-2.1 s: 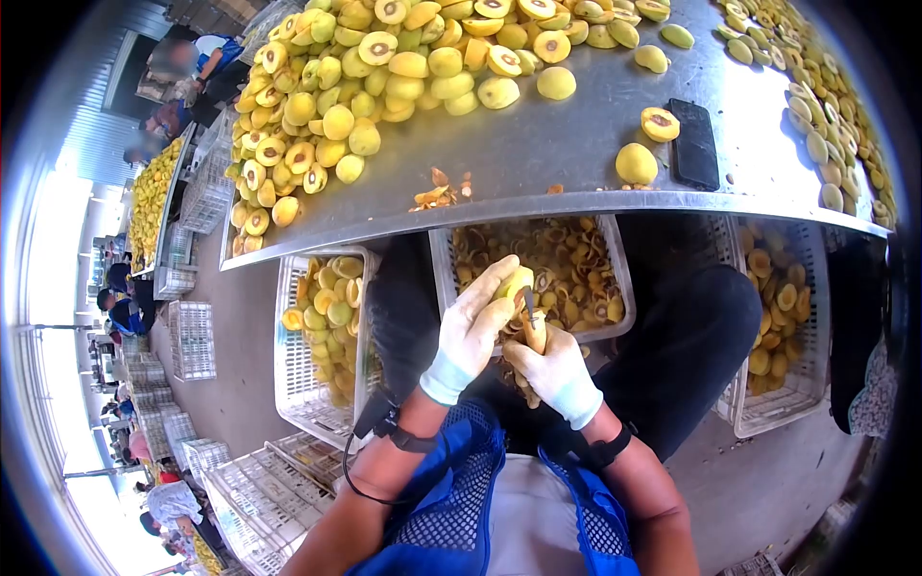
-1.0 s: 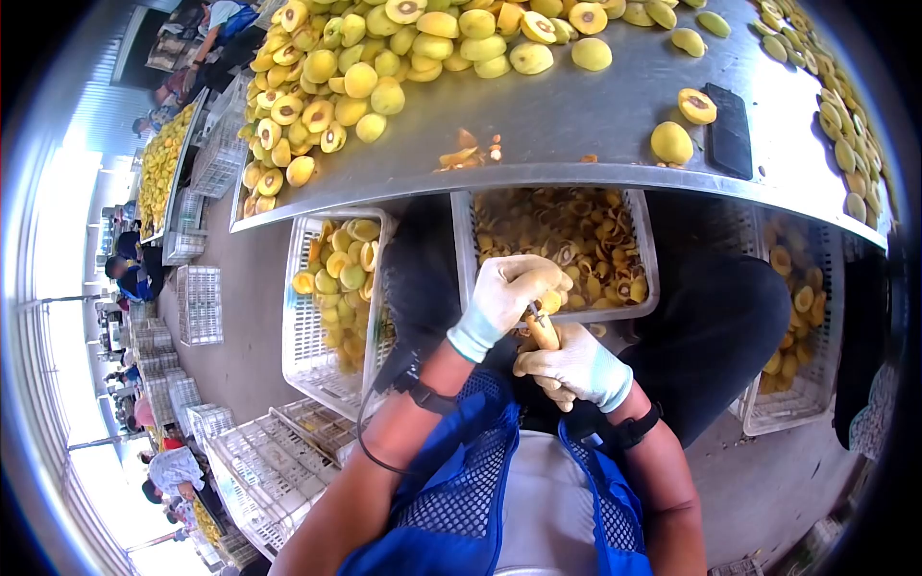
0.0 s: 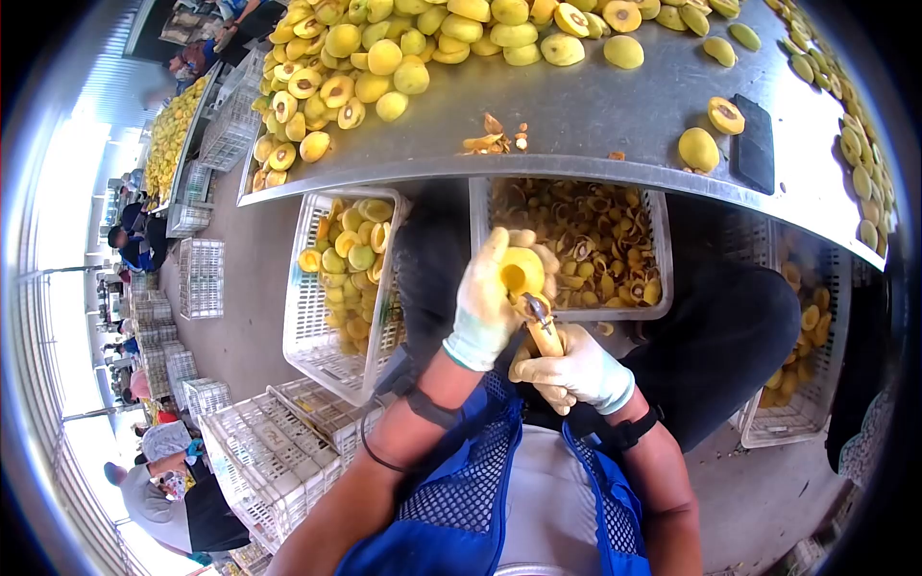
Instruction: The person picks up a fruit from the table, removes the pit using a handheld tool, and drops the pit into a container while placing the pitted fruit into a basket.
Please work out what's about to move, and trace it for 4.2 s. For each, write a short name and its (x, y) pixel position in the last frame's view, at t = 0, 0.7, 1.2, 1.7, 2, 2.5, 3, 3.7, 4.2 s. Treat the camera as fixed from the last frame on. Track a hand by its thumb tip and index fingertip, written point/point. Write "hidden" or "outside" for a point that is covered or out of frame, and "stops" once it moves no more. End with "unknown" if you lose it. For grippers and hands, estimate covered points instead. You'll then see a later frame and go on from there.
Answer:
wooden-handled pitting tool: (543, 333) (561, 316) (592, 297) (617, 291) (611, 289) (591, 304) (573, 318) (566, 320) (553, 323)
yellow peach half: (697, 150) (697, 150) (697, 150) (686, 135) (614, 204) (579, 252) (564, 266) (572, 280) (367, 203)
left hand: (491, 230)/(525, 239) (558, 288)/(569, 270) (673, 169)/(675, 139) (699, 145)/(703, 118) (615, 157)/(633, 157) (607, 261)/(602, 223) (595, 261)/(596, 254) (557, 228)/(587, 256) (379, 188)/(368, 171)
right hand: (520, 371)/(530, 379) (540, 324)/(545, 326) (572, 299)/(573, 308) (600, 290)/(597, 297) (587, 294)/(584, 297) (571, 302)/(578, 304) (550, 338)/(552, 341) (540, 355)/(541, 363) (538, 348)/(542, 355)

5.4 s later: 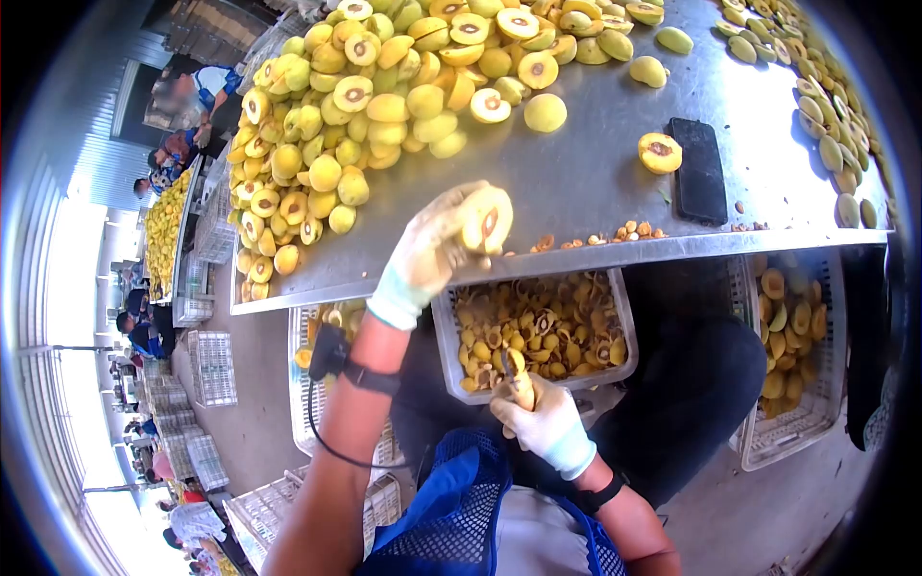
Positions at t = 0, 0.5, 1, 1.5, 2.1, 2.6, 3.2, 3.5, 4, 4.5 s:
wooden-handled pitting tool: (520, 387) (521, 387) (520, 394) (532, 386) (520, 389) (510, 401) (502, 414) (499, 418) (498, 423) (493, 428)
yellow peach half: (486, 220) (493, 353) (497, 363) (492, 364) (475, 388) (481, 371) (494, 381) (496, 386) (504, 390) (467, 377)
left hand: (458, 208)/(481, 188) (464, 364)/(492, 321) (484, 379)/(492, 330) (468, 393)/(472, 331) (473, 398)/(488, 350) (496, 390)/(477, 341) (486, 370)/(499, 360) (482, 365)/(499, 367) (492, 365)/(510, 371) (428, 344)/(464, 356)
right hand: (500, 403)/(504, 398) (493, 403)/(500, 403) (494, 415)/(501, 425) (502, 401)/(506, 408) (494, 408)/(497, 404) (489, 408)/(499, 404) (482, 441)/(489, 444) (480, 445)/(488, 449) (479, 452)/(488, 454) (472, 460)/(475, 466)

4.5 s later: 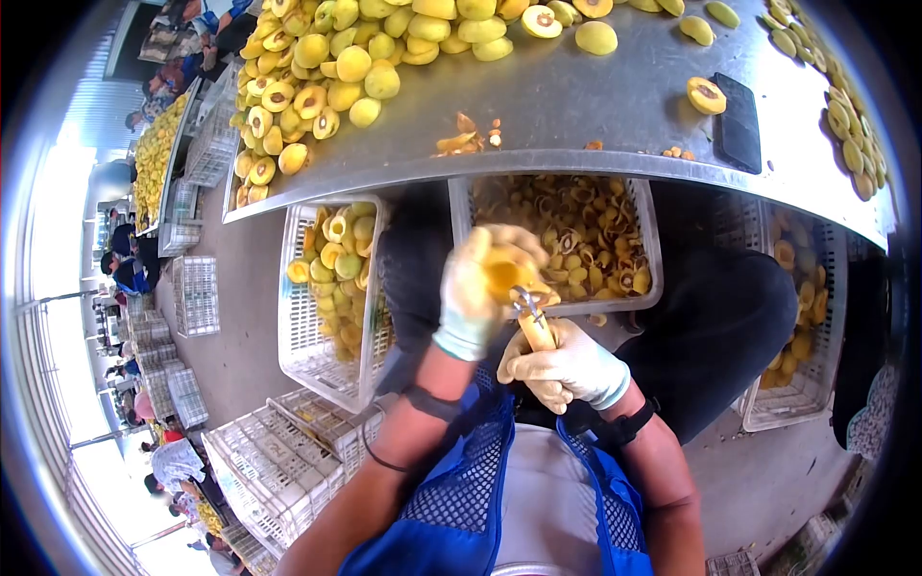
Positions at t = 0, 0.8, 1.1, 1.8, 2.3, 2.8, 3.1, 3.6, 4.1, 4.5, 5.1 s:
wooden-handled pitting tool: (536, 330) (558, 304) (574, 291) (585, 283) (571, 298) (562, 311) (558, 327) (544, 333) (537, 334) (540, 319) (552, 304)
yellow peach half: (596, 37) (596, 37) (607, 37) (568, 202) (551, 255) (543, 266) (539, 273) (547, 293) (544, 291) (333, 225) hidden
left hand: (471, 225)/(512, 242) (586, 81)/(580, 52) (617, 55)/(607, 21) (543, 183)/(563, 160) (539, 258)/(551, 216) (564, 297)/(554, 228) (559, 300)/(556, 243) (553, 282)/(564, 277) (516, 260)/(559, 257) (331, 212)/(301, 189) (544, 31)/(540, 3)
right hand: (511, 366)/(511, 376) (530, 320)/(535, 334) (551, 306)/(552, 320) (551, 296)/(548, 296) (539, 321)/(536, 332) (531, 334)/(536, 350) (525, 350)/(540, 356) (522, 371)/(527, 374) (517, 378)/(524, 386) (515, 347)/(524, 356) (528, 323)/(527, 332)

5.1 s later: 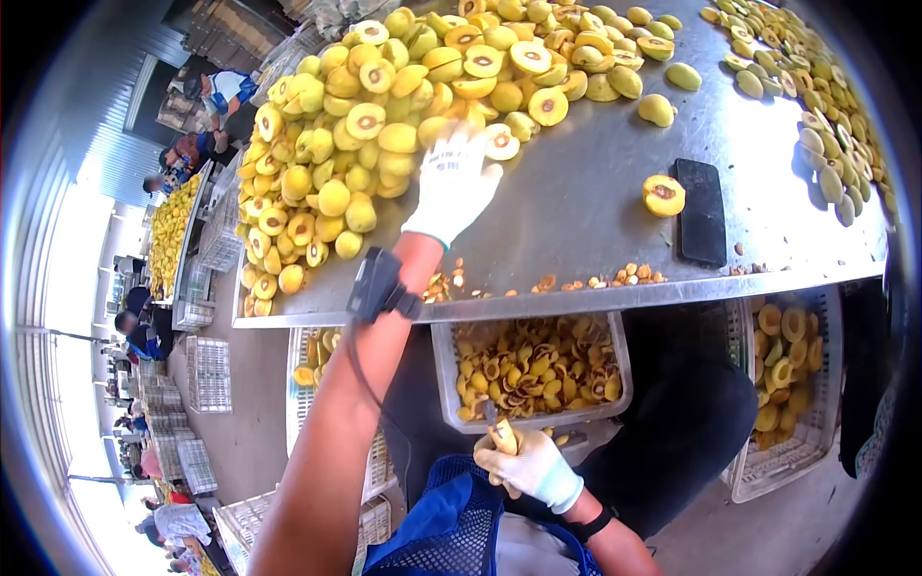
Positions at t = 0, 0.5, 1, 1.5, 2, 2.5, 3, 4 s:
wooden-handled pitting tool: (503, 436) (509, 430) (516, 426) (515, 426) (506, 431) (509, 443) (499, 451) (489, 459)
yellow peach half: (498, 141) (506, 175) (472, 253) (493, 396) (480, 402) (485, 411) (490, 419) (489, 430)
left hand: (494, 164)/(488, 132) (505, 184)/(518, 161) (480, 255)/(477, 225) (494, 403)/(502, 371) (482, 417)/(478, 365) (505, 427)/(491, 390) (501, 418)/(509, 414) (491, 413)/(506, 419)
right hand: (480, 454)/(482, 460) (487, 443)/(488, 447) (490, 442)/(494, 440) (486, 442)/(492, 441) (482, 445)/(486, 440) (492, 453)/(493, 457) (482, 475)/(491, 478) (474, 491)/(490, 495)

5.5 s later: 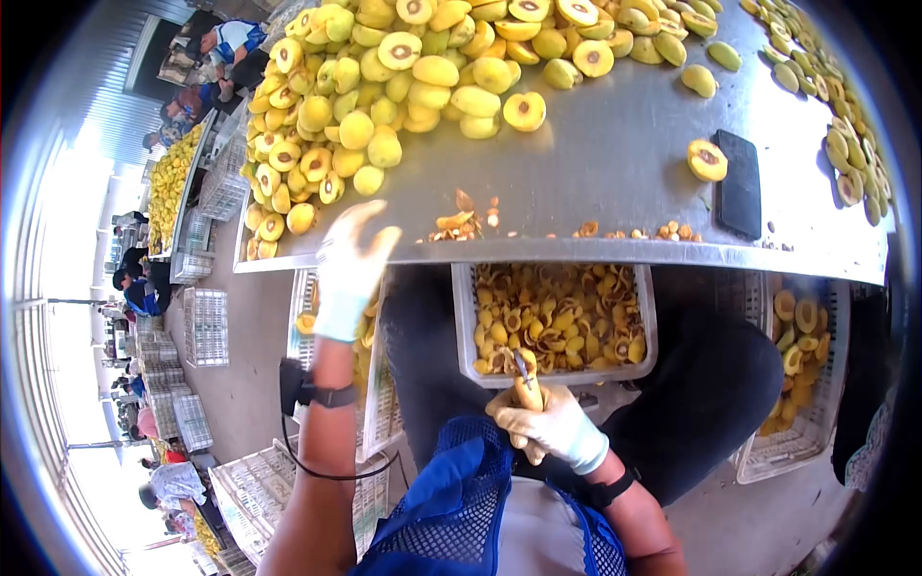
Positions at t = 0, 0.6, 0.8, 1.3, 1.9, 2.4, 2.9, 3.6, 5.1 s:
wooden-handled pitting tool: (527, 392) (540, 376) (541, 378) (553, 377) (542, 383) (566, 368) (564, 370) (571, 369) (533, 393)
yellow peach half: (524, 111) (534, 123) (526, 163) (528, 316) (505, 354) (515, 379) (517, 397) (517, 384) (507, 365)
left hand: (391, 234)/(377, 208) (551, 147)/(536, 105) (537, 173)/(533, 139) (517, 350)/(531, 285) (475, 372)/(514, 316) (507, 415)/(530, 342) (536, 422)/(537, 358) (542, 415)/(530, 347) (524, 382)/(513, 334)
right hand: (500, 414)/(496, 412) (513, 396)/(510, 396) (515, 397)/(513, 398) (520, 390)/(519, 392) (508, 397)/(512, 397) (549, 370)/(536, 389) (543, 393)/(530, 395) (541, 381)/(533, 386) (517, 400)/(522, 403)

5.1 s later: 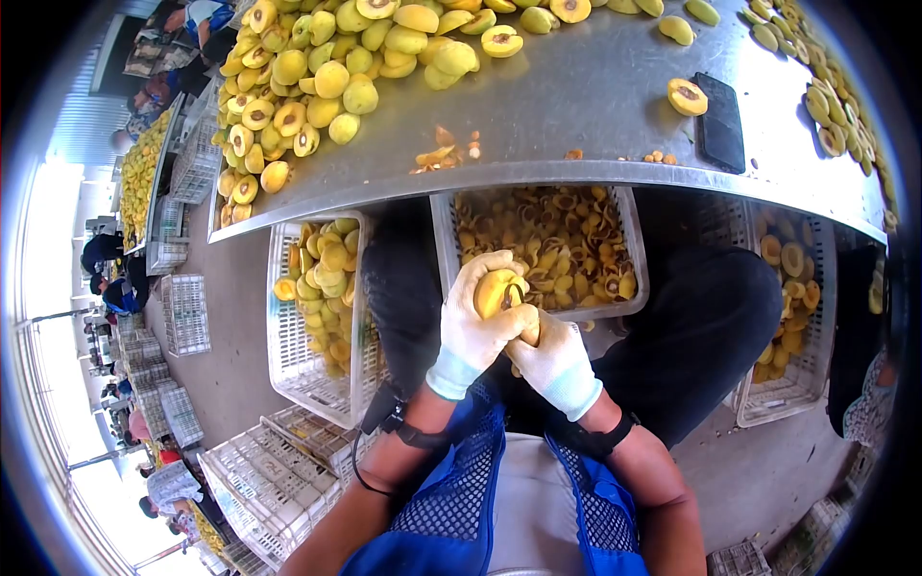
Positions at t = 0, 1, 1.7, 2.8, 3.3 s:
wooden-handled pitting tool: (529, 325) (517, 339) (517, 348) (517, 338) (525, 326)
yellow peach half: (500, 294) (511, 308) (516, 319) (517, 300) (323, 243)
left hand: (519, 310)/(504, 260) (512, 287)/(525, 295) (521, 297)/(534, 308) (526, 282)/(530, 296) (337, 236)/(319, 227)
right hand: (512, 333)/(517, 337) (511, 362)/(515, 379) (503, 380)/(517, 386) (508, 345)/(522, 348) (512, 338)/(527, 338)

